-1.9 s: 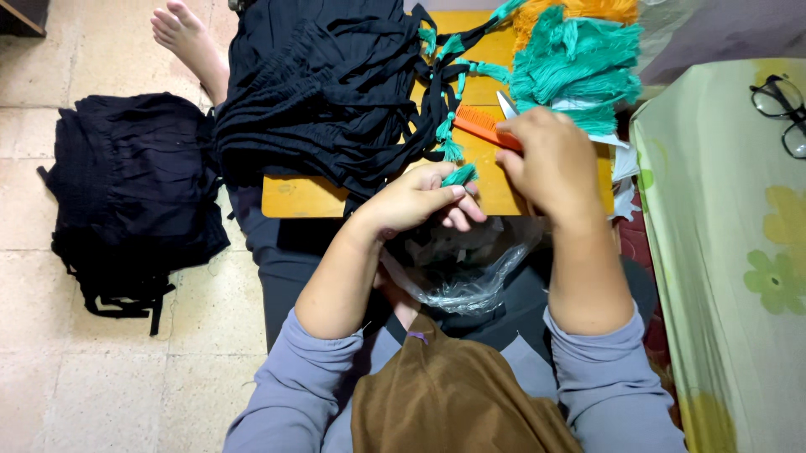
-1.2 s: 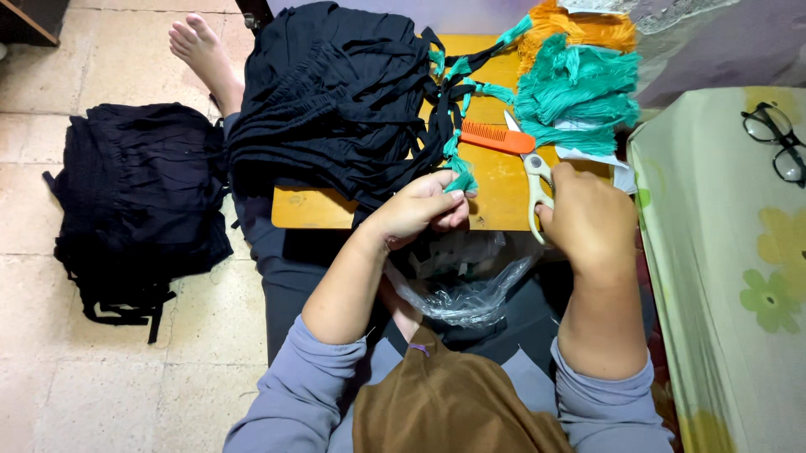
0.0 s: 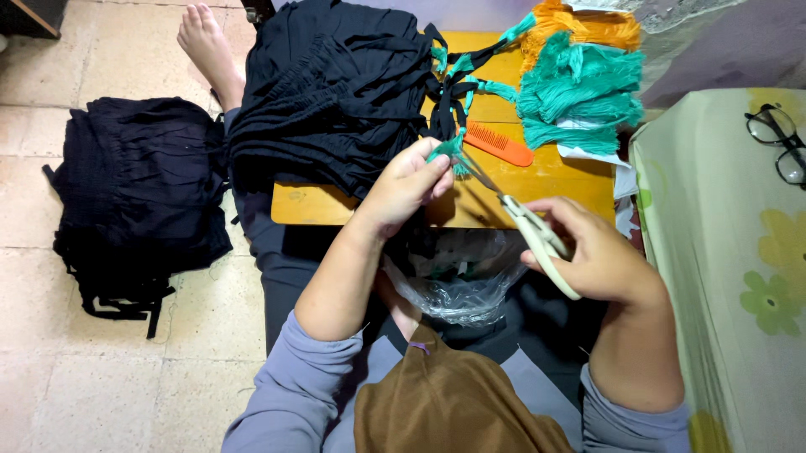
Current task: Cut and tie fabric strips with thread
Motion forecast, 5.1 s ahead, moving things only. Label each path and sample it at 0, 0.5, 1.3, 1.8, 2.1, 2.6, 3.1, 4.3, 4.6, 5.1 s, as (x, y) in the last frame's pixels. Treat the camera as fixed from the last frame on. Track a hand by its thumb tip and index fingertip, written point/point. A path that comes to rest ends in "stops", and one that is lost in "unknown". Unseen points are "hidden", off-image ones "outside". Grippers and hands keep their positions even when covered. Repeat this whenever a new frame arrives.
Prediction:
cream-handled scissors: (510, 204) (530, 165) (526, 163) (526, 163) (526, 163) (526, 163) (526, 163) (531, 166) (505, 188) (494, 204)
green tassel on a black strap: (447, 150) (454, 175) (458, 182) (458, 185) (462, 192) (464, 192) (465, 196) (458, 171) (444, 152) (459, 170)
left hand: (447, 158)/(456, 162) (446, 192)/(465, 167) (452, 201)/(467, 167) (452, 205)/(467, 167) (454, 208)/(465, 166) (473, 203)/(487, 199) (473, 204)/(479, 214) (461, 181)/(471, 196) (441, 155)/(456, 173) (462, 186)/(473, 201)
right hand: (522, 259)/(523, 206) (534, 217)/(553, 170) (484, 176)/(489, 169) (494, 165)/(485, 159) (458, 186)/(459, 179) (470, 187)/(466, 178) (473, 190)/(471, 182) (558, 218)/(562, 166) (526, 247)/(519, 205) (512, 258)/(505, 217)

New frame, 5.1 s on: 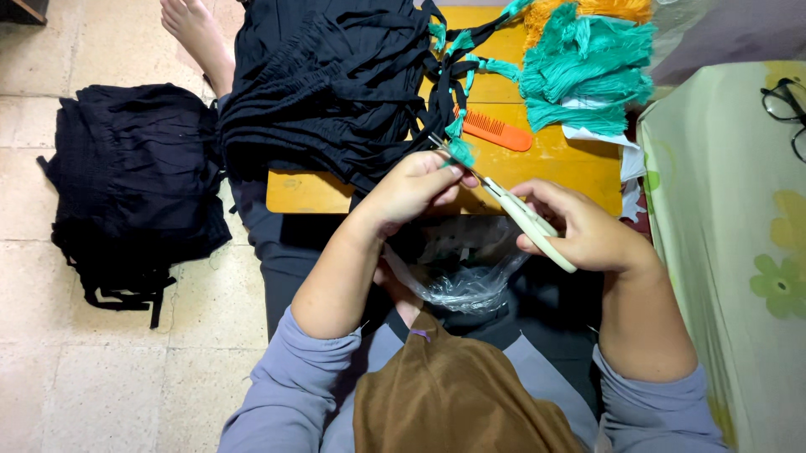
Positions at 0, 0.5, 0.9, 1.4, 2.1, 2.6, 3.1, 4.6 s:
cream-handled scissors: (494, 189) (507, 199) (502, 202) (507, 202) (514, 213) (501, 214) (514, 209) (518, 143)
green tassel on a black strap: (457, 154) (463, 161) (466, 173) (455, 170) (458, 178) (463, 183) (455, 186) (405, 131)
green thread trimming: hidden hidden hidden hidden hidden hidden (476, 181) (458, 250)
left hand: (460, 170)/(472, 186) (470, 177)/(483, 191) (471, 184)/(482, 201) (460, 177)/(470, 193) (461, 181)/(475, 198) (464, 185)/(476, 206) (464, 188)/(466, 210) (418, 137)/(432, 133)
right hand: (512, 244)/(506, 202) (524, 242)/(517, 208) (518, 247)/(511, 213) (523, 247)/(518, 216) (533, 256)/(522, 229) (511, 264)/(511, 225) (530, 253)/(522, 234) (492, 237)/(465, 236)

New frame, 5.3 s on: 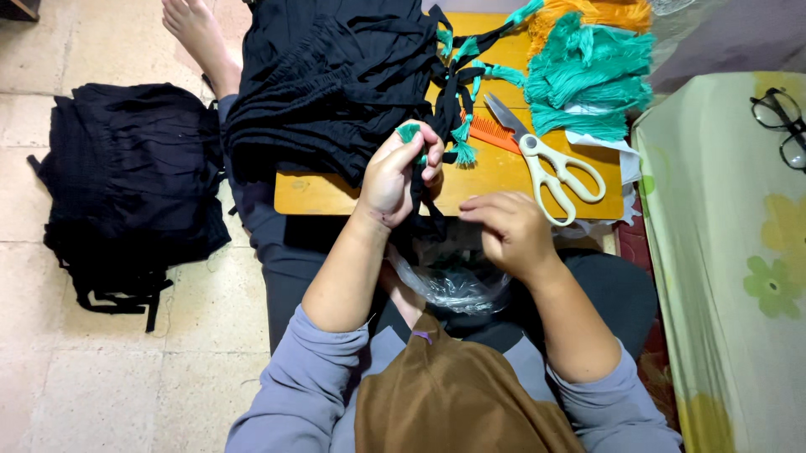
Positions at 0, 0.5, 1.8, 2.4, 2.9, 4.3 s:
black fabric strap: hidden hidden hidden hidden (425, 98) (413, 161)
left hand: (422, 134)/(434, 137) (436, 143)/(448, 147) (482, 223)/(467, 213) (385, 142)/(405, 141) (373, 132)/(395, 114) (399, 162)/(402, 162)
right hand: (487, 217)/(462, 220) (435, 185)/(437, 177) (434, 69)/(441, 62) (415, 163)/(426, 108) (464, 117)/(437, 81) (427, 157)/(418, 162)

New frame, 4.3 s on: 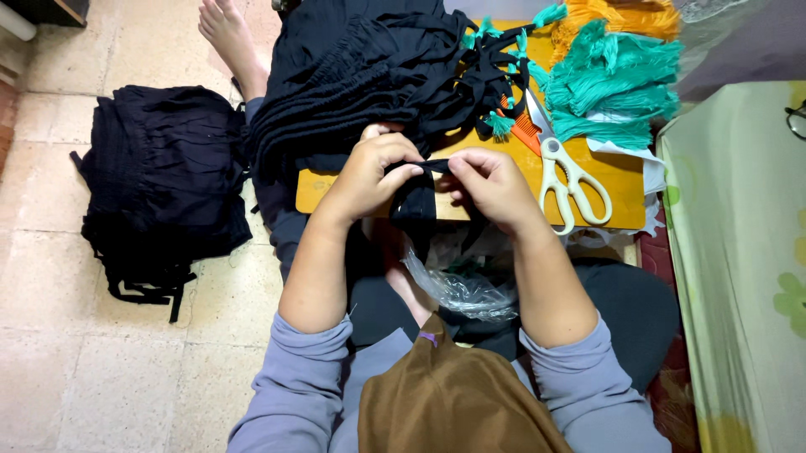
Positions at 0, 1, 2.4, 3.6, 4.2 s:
black fabric strap: (436, 166) (427, 184) (434, 177) (481, 193) (512, 178)
left hand: (422, 166)/(425, 167) (416, 178)/(416, 170) (424, 177)/(423, 170) (462, 179)/(452, 185) (487, 165)/(472, 172)
right hand: (450, 162)/(440, 167) (471, 173)/(453, 162) (436, 185)/(445, 182) (504, 200)/(495, 204) (543, 177)/(528, 197)

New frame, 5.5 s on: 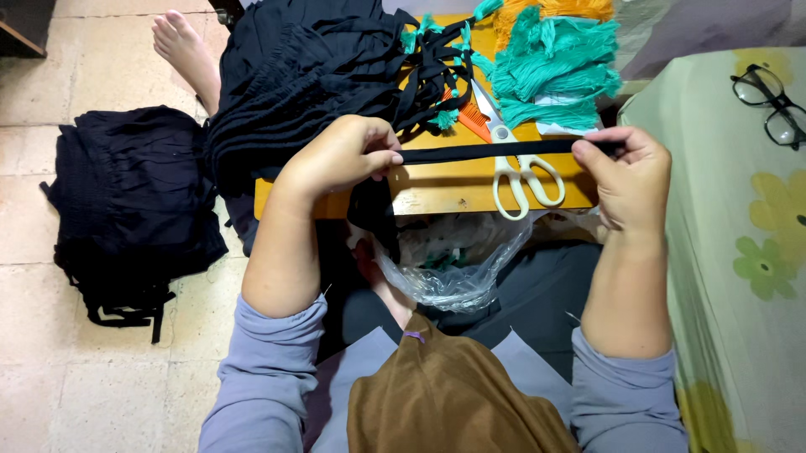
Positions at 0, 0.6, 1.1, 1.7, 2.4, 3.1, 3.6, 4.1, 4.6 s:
cream-handled scissors: (501, 136) (501, 136) (501, 136) (501, 136) (501, 136) (501, 136) (506, 141) (479, 189) (475, 196)
black fabric strap: (489, 151) (485, 157) (474, 162) (473, 164) (475, 160) (503, 184) (455, 160) (432, 134) (447, 159)
left hand: (399, 158)/(394, 162) (387, 143)/(389, 154) (384, 187)/(396, 155) (382, 161)/(386, 161) (383, 155)/(395, 142) (493, 187)/(488, 193) (444, 163)/(452, 170) (422, 145)/(434, 150) (439, 164)/(444, 166)
right hand: (574, 143)/(590, 136) (589, 149)/(593, 138) (582, 163)/(591, 163) (563, 172)/(560, 163) (564, 166)/(577, 140) (499, 187)/(504, 159) (517, 196)/(533, 168) (485, 254)/(492, 200) (482, 244)/(486, 212)

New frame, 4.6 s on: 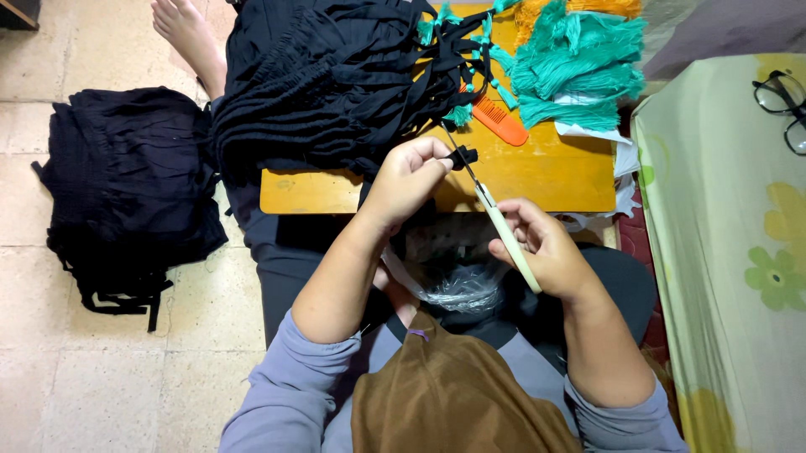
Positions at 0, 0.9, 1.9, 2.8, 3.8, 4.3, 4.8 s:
cream-handled scissors: (485, 196) (486, 199) (505, 180) (510, 130) stops
black fabric strap: (458, 157) (464, 167) (439, 140) (436, 143) (443, 140) (438, 144) (424, 143)
bundle of green thread: hidden hidden hidden (551, 113) (551, 113) (552, 110) (507, 101)
left hand: (450, 162)/(456, 164) (467, 162)/(469, 166) (435, 135)/(442, 143) (430, 140)/(436, 147) (442, 150)/(451, 133) (447, 156)/(453, 134) (421, 147)/(437, 133)
right hand: (490, 245)/(495, 213) (483, 244)/(483, 215) (501, 235)/(524, 195) (487, 146)/(472, 132) (577, 130)/(561, 125) (568, 126)/(566, 114) (516, 103)/(511, 101)

